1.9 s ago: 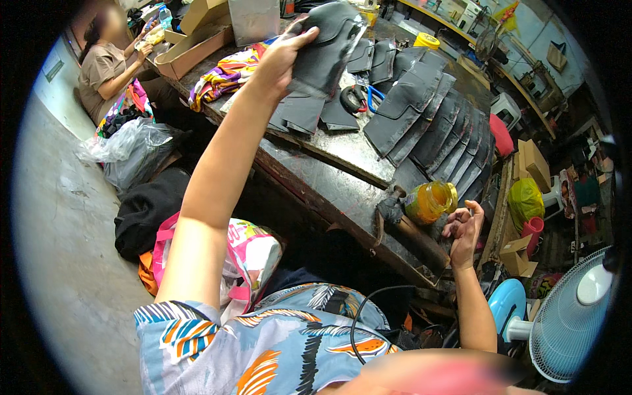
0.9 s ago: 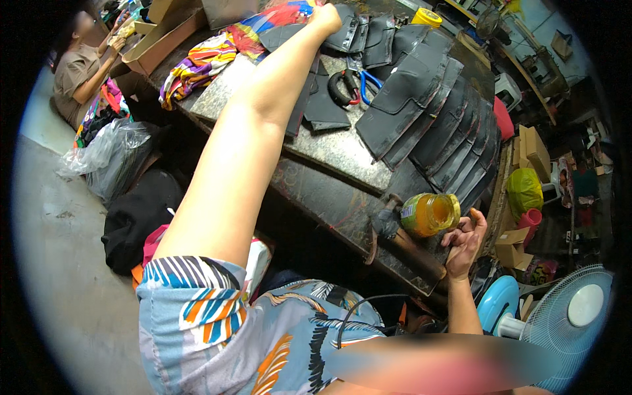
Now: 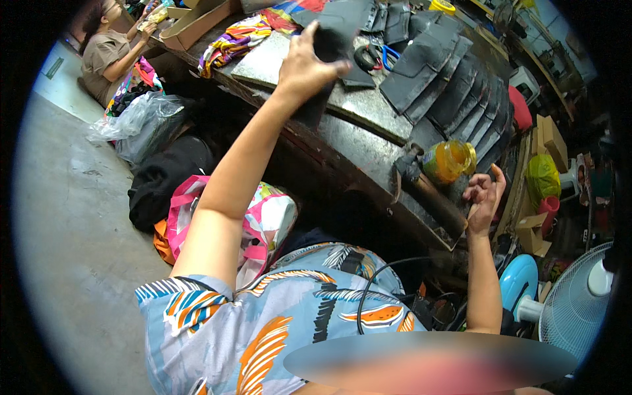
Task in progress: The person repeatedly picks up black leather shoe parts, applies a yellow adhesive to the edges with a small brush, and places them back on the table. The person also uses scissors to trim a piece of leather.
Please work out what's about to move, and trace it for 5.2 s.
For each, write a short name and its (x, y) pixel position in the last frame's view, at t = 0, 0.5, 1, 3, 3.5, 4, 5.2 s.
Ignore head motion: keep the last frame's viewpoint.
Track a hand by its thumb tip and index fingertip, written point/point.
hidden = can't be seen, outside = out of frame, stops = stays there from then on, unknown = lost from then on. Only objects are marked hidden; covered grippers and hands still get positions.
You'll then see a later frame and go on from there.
black leather shoe part: (329, 57) (343, 136) (322, 142) (276, 115) (288, 111) (284, 115) (304, 138)
scissors with blue and black-red handles: (378, 56) (378, 56) (378, 56) (394, 174) (377, 195) (371, 191) (355, 78)
left hand: (348, 68)/(311, 22) (337, 135)/(332, 122) (297, 119)/(318, 113) (266, 110)/(263, 94) (288, 121)/(279, 99) (276, 122)/(267, 102) (295, 142)/(293, 120)
right hand: (494, 181)/(491, 165) (486, 171)/(488, 152) (440, 135)/(444, 97) (410, 142)/(380, 141) (384, 172)/(375, 148) (377, 170)/(368, 142) (366, 69)/(363, 39)

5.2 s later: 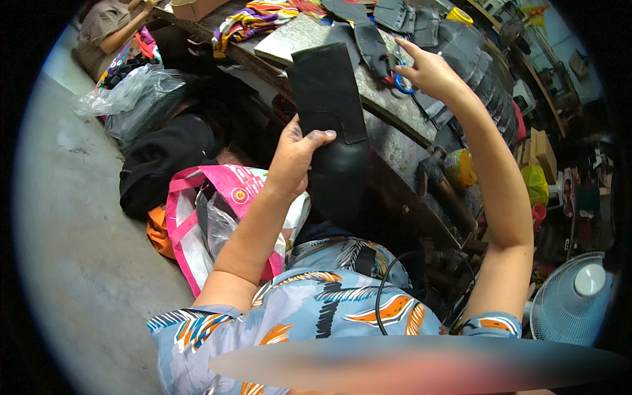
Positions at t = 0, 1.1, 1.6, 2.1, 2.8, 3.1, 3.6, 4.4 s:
black leather shoe part: (336, 128) (397, 179) (410, 188) (411, 189) (398, 183) (399, 181) (414, 174) (407, 160)
scissors with blue and black-red handles: (395, 77) (421, 91) (421, 91) (421, 91) hidden hidden hidden hidden
left hand: (332, 131)/(329, 109) (403, 169)/(403, 140) (413, 184)/(413, 148) (420, 174)/(420, 141) (411, 142)/(411, 125) (409, 133)/(410, 121) (430, 147)/(423, 130) (411, 146)/(407, 119)
right hand: (399, 68)/(399, 38) (506, 180)/(493, 165) (464, 168)/(463, 139) (456, 184)/(448, 161) (445, 198)/(428, 190) (452, 187)/(437, 178) (442, 186)/(452, 153) (495, 167)/(487, 154)

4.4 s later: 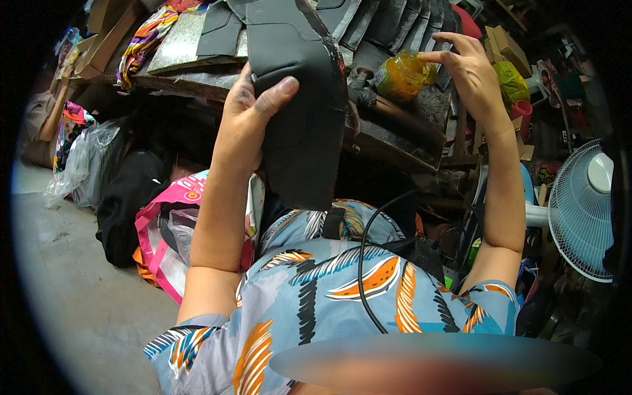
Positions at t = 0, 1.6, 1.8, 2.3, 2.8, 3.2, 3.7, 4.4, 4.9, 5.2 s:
black leather shoe part: (304, 97) (305, 72) (300, 83) (297, 76) (282, 73) (271, 61) (247, 67) (247, 85) (167, 38) (101, 22)
left hand: (293, 80)/(289, 54) (338, 121)/(315, 58) (324, 113)/(306, 56) (321, 101)/(303, 48) (296, 61)/(290, 32) (290, 57)/(282, 28) (272, 69)/(267, 32) (263, 64)/(259, 31) (205, 54)/(201, 21) (145, 50)/(133, 5)
right hand: (434, 61)/(423, 52) (369, 81)/(362, 36) (373, 96)/(359, 37) (410, 79)/(348, 29) (401, 202)/(340, 113) (395, 215)/(344, 137) (379, 145)/(350, 53) (351, 148)/(313, 73) (397, 152)/(379, 86) (483, 78)/(461, 63)

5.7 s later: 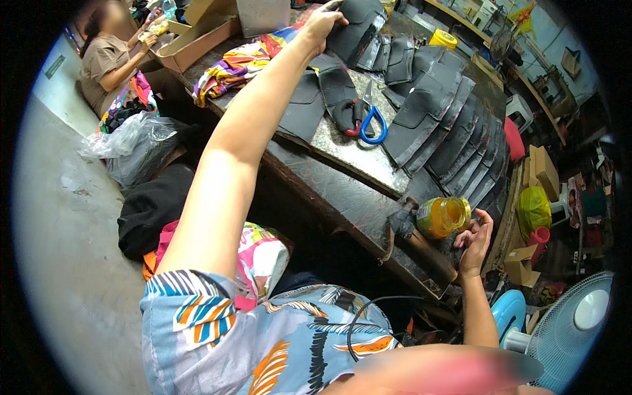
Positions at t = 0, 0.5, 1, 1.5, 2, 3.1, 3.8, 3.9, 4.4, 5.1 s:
black leather shoe part: (355, 30) (358, 40) (349, 48) (349, 48) hidden hidden hidden hidden hidden hidden
black leather shoe part: (338, 91) (338, 91) (336, 92) (312, 118) (348, 238) (379, 274) (385, 279) (386, 280) (392, 282) (384, 279)
left hand: (342, 20)/(347, 2) (346, 44)/(344, 38) (328, 76)/(311, 54) (311, 38)/(312, 18) (337, 201)/(330, 177) (375, 241)/(380, 211) (379, 258)/(387, 222) (379, 259)/(387, 220) (390, 258)/(399, 219) (391, 230)/(396, 205)
right hand: (488, 223)/(477, 210) (489, 225)/(479, 213) (487, 222)/(478, 208) (488, 218)/(480, 205) (495, 220)/(504, 201) (467, 261)/(467, 232) (477, 258)/(445, 200) (485, 254)/(445, 200) (502, 245)/(443, 211) (475, 289)/(425, 231)

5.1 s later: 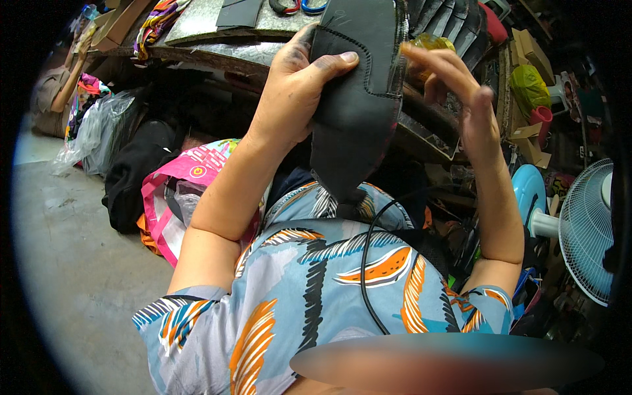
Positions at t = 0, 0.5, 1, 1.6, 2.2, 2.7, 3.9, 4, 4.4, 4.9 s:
black leather shoe part: (357, 91) (351, 83) (343, 71) (341, 82) (328, 85) (307, 50) (324, 53) (327, 54) (325, 49) (315, 34)
left hand: (355, 55)/(355, 34) (341, 41)/(341, 23) (340, 42)/(331, 13) (311, 33)/(318, 11) (302, 30)/(306, 20) (300, 68)/(292, 27) (294, 52)/outside (297, 53)/outside (295, 36)/outside (283, 19)/outside
right hand: (492, 100)/(405, 62) (449, 77)/(390, 51) (388, 71)/(380, 34) (419, 87)/(370, 30) (371, 151)/(358, 89) (435, 69)/(440, 42) (412, 64)/outside (400, 58)/outside (459, 55)/(360, 31) (376, 171)/(351, 104)

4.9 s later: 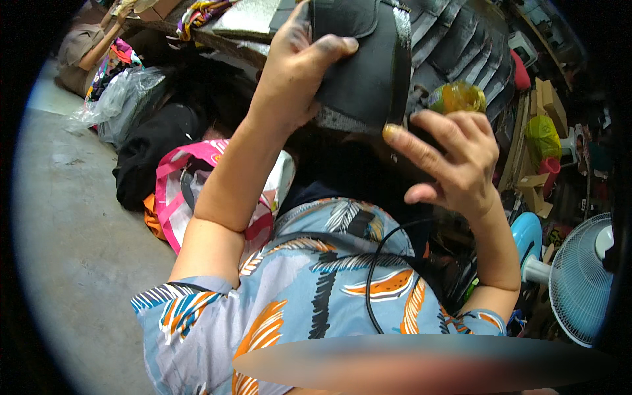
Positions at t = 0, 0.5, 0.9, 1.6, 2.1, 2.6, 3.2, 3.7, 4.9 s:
black leather shoe part: (363, 59) outside outside outside stops
black leather shoe part: (283, 17) (283, 17) (283, 17) (283, 17) (283, 17) (283, 17) (283, 17) (283, 17) (297, 8)
left hand: (354, 43)/(353, 6) outside outside outside outside (383, 61)/(436, 8) unknown
right hand: (405, 201)/(394, 136) (506, 129)/(497, 115) (505, 135)/(498, 117) (505, 138)/(498, 121) (501, 133)/(493, 113) (507, 130)/(496, 110) (505, 129)/(494, 110) (506, 128)/(496, 110) (519, 93)/(529, 72)

